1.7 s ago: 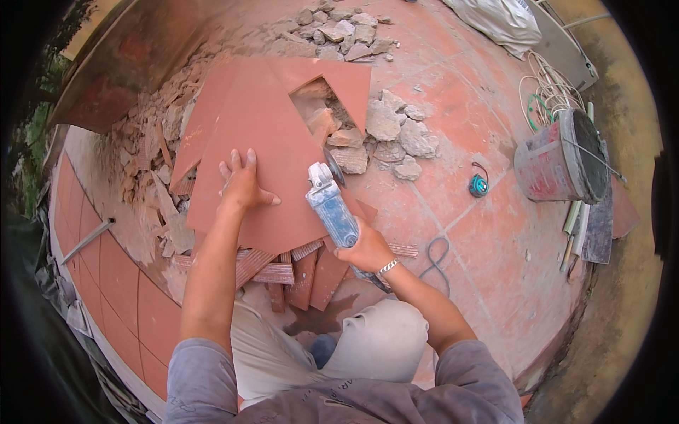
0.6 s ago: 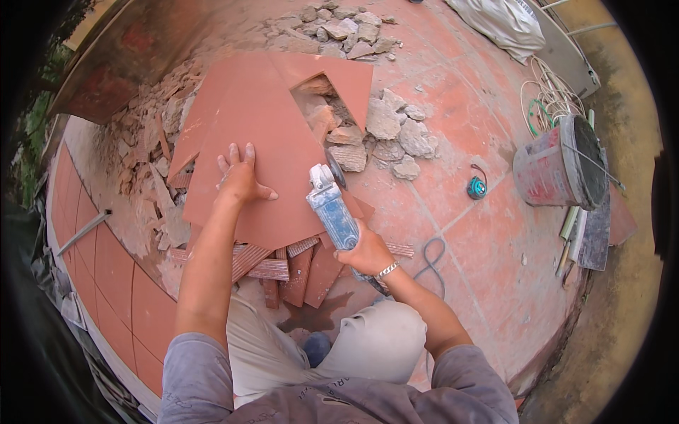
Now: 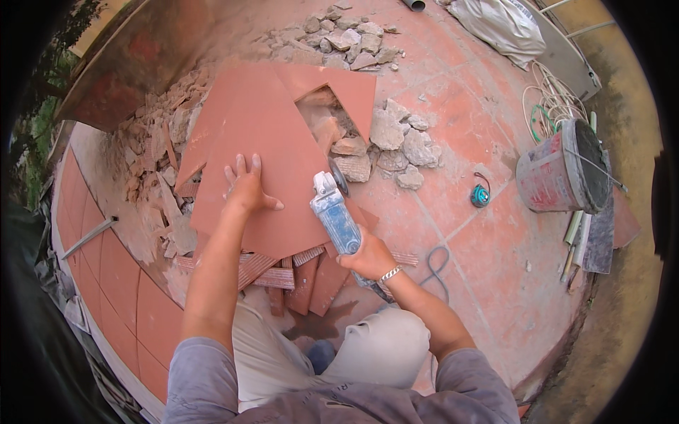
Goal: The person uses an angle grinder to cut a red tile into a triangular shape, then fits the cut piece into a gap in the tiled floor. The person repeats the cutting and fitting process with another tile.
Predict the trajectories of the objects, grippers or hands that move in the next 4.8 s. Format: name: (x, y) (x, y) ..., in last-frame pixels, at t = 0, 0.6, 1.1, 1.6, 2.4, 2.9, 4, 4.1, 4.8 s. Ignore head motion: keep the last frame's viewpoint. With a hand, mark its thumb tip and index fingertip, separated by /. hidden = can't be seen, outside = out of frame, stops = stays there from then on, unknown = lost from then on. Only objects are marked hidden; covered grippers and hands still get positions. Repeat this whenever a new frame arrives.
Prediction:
blue angle grinder: (336, 216) (323, 198) (328, 212) (336, 225) (342, 231) (343, 233) (346, 237) (345, 237) (349, 242)
right hand: (341, 257)/(352, 232) (326, 235)/(339, 212) (333, 252)/(346, 230) (344, 267)/(356, 239) (348, 272)/(358, 245) (349, 274)/(359, 247) (351, 278)/(361, 249) (351, 278)/(361, 249) (354, 283)/(363, 254)

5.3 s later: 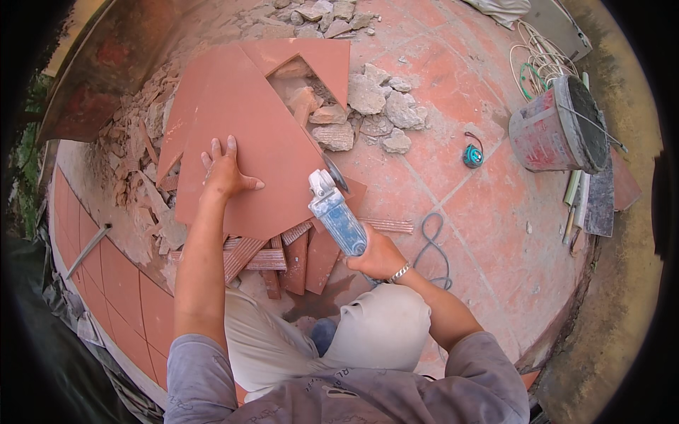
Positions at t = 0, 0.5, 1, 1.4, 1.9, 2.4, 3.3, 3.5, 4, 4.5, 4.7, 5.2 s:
blue angle grinder: (338, 216) (341, 219) (342, 222) (343, 223) (344, 224) (339, 222) (379, 194) (388, 184) (393, 182) (429, 172) stops
right hand: (348, 260)/(355, 229) (350, 263)/(357, 233) (353, 265)/(359, 235) (354, 266)/(360, 233) (354, 269)/(362, 234) (351, 267)/(359, 233) (372, 230)/(367, 212) (379, 216)/(371, 201) (380, 215)/(396, 193) (418, 199)/(444, 179) (420, 199)/(445, 179) (328, 193)/(338, 195)

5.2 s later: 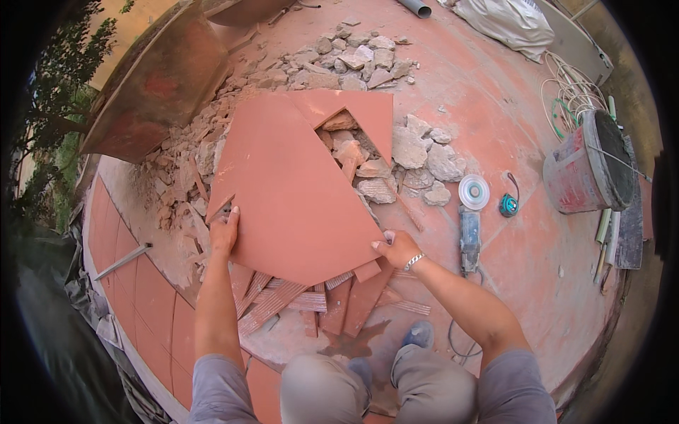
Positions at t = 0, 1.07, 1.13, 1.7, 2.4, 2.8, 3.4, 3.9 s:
large red cut tile: (292, 201) hidden hidden hidden (580, 388) (575, 384) stops
left hand: (236, 208)/(233, 223) outside unknown

